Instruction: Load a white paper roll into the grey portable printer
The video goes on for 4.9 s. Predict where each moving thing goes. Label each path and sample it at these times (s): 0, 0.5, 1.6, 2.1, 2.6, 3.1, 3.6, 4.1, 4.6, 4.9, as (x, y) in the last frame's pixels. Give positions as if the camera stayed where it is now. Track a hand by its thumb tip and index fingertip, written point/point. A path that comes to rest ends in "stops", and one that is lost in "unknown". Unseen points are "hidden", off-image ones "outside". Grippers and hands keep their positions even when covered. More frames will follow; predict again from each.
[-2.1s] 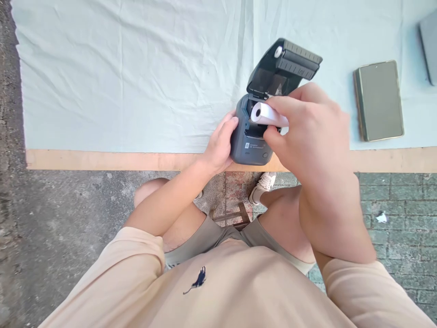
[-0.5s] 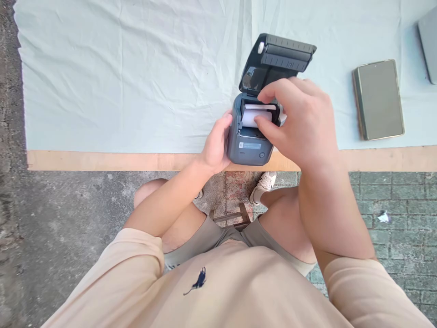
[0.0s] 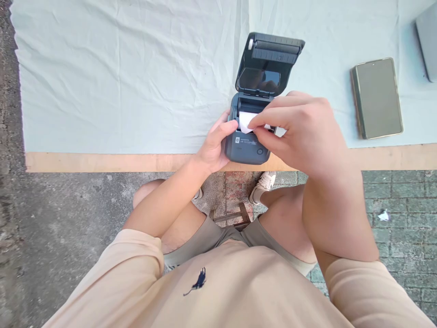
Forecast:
white paper roll with small core: (250, 121) (256, 112) (259, 121) (259, 118) (254, 128) (258, 148) (249, 152) (244, 151) (244, 149) (252, 131)
left hand: (238, 117)/(246, 113) (249, 127)/(246, 114) (244, 123)/(253, 113) (241, 119)/(249, 111) (249, 131)/(248, 113) (254, 141)/(249, 110) (225, 111)/(253, 114) (221, 113)/(243, 115) (223, 117)/(241, 121) (227, 115)/(243, 122)
right hand: (261, 124)/(251, 133) (260, 130)/(264, 137) (266, 126)/(259, 121) (277, 115)/(261, 104) (264, 129)/(275, 135) (288, 96)/(281, 92) (253, 132)/(249, 108) (252, 131)/(251, 111) (258, 140)/(256, 111) (276, 111)/(283, 120)

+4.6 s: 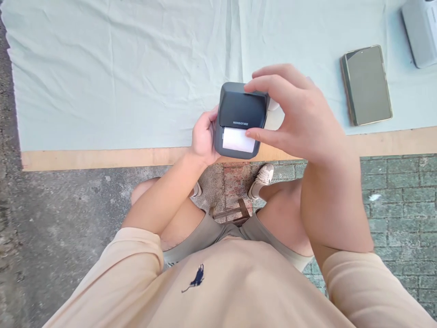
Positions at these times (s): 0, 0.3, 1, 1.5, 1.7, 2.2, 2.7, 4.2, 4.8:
white paper roll with small core: (238, 139) (243, 123) (329, 52) (347, 81) (335, 75) (327, 84) stops
white paper roll with wide black core: (286, 89) (286, 89) (286, 89) (286, 89) (286, 89) (286, 89) (337, 38) (305, 75) (320, 75)
left hand: (216, 108)/(234, 111) (220, 105)/(236, 112) (228, 106)/(241, 111) stops
right hand: (250, 127)/(247, 98) (265, 97)/(272, 105) (333, 72)/(343, 23) (329, 75)/(340, 60) (320, 77)/(335, 62) (285, 98)/(299, 88) (309, 90)/(350, 40) (303, 85)/(315, 70) (311, 91)/(321, 64)

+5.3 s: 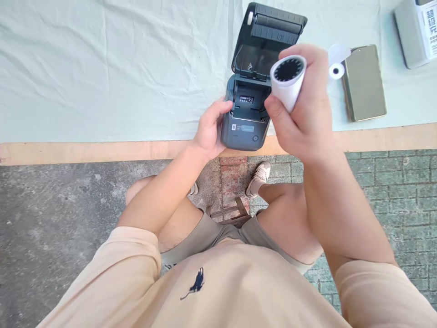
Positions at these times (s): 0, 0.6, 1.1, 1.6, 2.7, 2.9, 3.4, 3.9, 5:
white paper roll with wide black core: (287, 82) (258, 108) (247, 107) (254, 117) (249, 130) (255, 110) (254, 115) (303, 70) (292, 101)
left hand: (231, 98)/(241, 103) (243, 104)/(248, 104) (234, 96)/(243, 102) (247, 119)/(249, 100) (230, 94)/(244, 103) (231, 94)/(244, 102) (239, 100)/(248, 99) (232, 94)/(243, 99) (229, 94)/(245, 96)
right hand: (265, 102)/(279, 62) (259, 109)/(256, 104) (242, 122)/(243, 129) (254, 97)/(256, 77) (260, 127)/(267, 85) (292, 72)/(311, 86) (266, 110)/(255, 102) (307, 89)/(296, 58) (313, 88)/(345, 70)

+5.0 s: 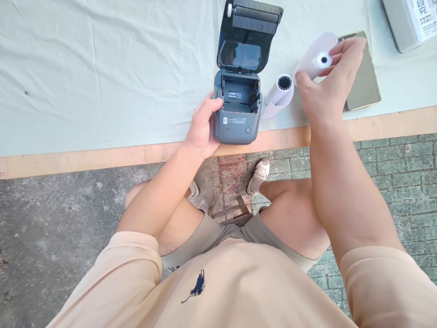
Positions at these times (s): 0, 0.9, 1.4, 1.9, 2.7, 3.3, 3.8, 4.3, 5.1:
grey portable printer: (238, 103) (237, 104) (238, 103) (239, 104) (239, 107) (236, 104) (235, 102) (242, 102) (237, 112)
white paper roll with small core: (314, 64) (332, 30) (321, 45) (310, 42) (246, 102) (233, 100) (234, 101) (244, 111) (239, 138)
left hand: (217, 93)/(233, 94) (219, 94)/(232, 96) (218, 94)/(231, 97) (222, 94)/(230, 96) (228, 99)/(234, 97) (220, 91)/(230, 97) (229, 102)/(231, 95) (240, 114)/(235, 93) (212, 96)/(233, 94)
right hand: (303, 81)/(333, 60) (337, 41)/(361, 5) (315, 58)/(328, 33) (292, 62)/(313, 5) (247, 110)/(239, 106) (241, 108)/(245, 123) (232, 115)/(237, 127) outside (238, 119)/(224, 86)

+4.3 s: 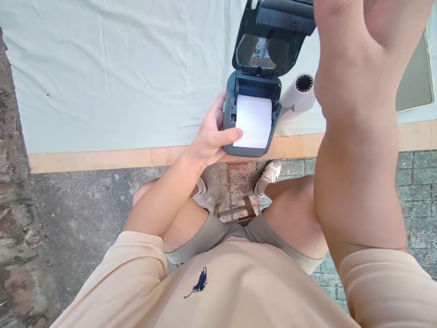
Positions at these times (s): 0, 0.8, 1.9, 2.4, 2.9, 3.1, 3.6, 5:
grey portable printer: (251, 108) (246, 117) (248, 110) (248, 110) (245, 105) stops
white paper roll with small core: (253, 118) (246, 144) (251, 112) (254, 114) (330, 63) (371, 36) (337, 53) (337, 53)
white paper roll with wide black core: (298, 93) (298, 93) (298, 93) (298, 93) (298, 93) (298, 93) (298, 93) (259, 96)
left hand: (247, 123)/(244, 95) (218, 101)/(242, 96) (217, 91)/(239, 95) (235, 101)/(243, 95) (217, 92)/(237, 97) (219, 92)/(238, 97) (218, 93)/(240, 97) (231, 95)/(239, 96)
right hand: outside (246, 125)/(232, 88) (300, 51)/(270, 49) (264, 107)/(249, 100) unknown

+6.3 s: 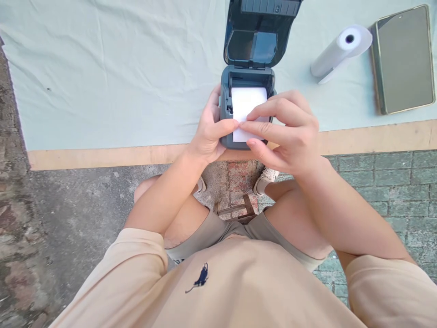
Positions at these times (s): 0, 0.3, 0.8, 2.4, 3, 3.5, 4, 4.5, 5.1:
white paper roll with small core: (337, 53) (337, 53) (337, 53) (337, 53) (337, 53) (347, 46) (364, 43) (365, 29) (365, 17)
white paper roll with wide black core: (249, 107) (252, 114) (250, 133) hidden (296, 90) (298, 94) stops
left hand: (242, 116)/(238, 88) (244, 123)/(241, 87) (247, 121)/(240, 88) (226, 93)/(238, 88) (222, 90)/(239, 87) (223, 92)/(238, 89) stops
right hand: (255, 135)/(243, 133) (329, 40)/outside (255, 101)/(256, 69) unknown

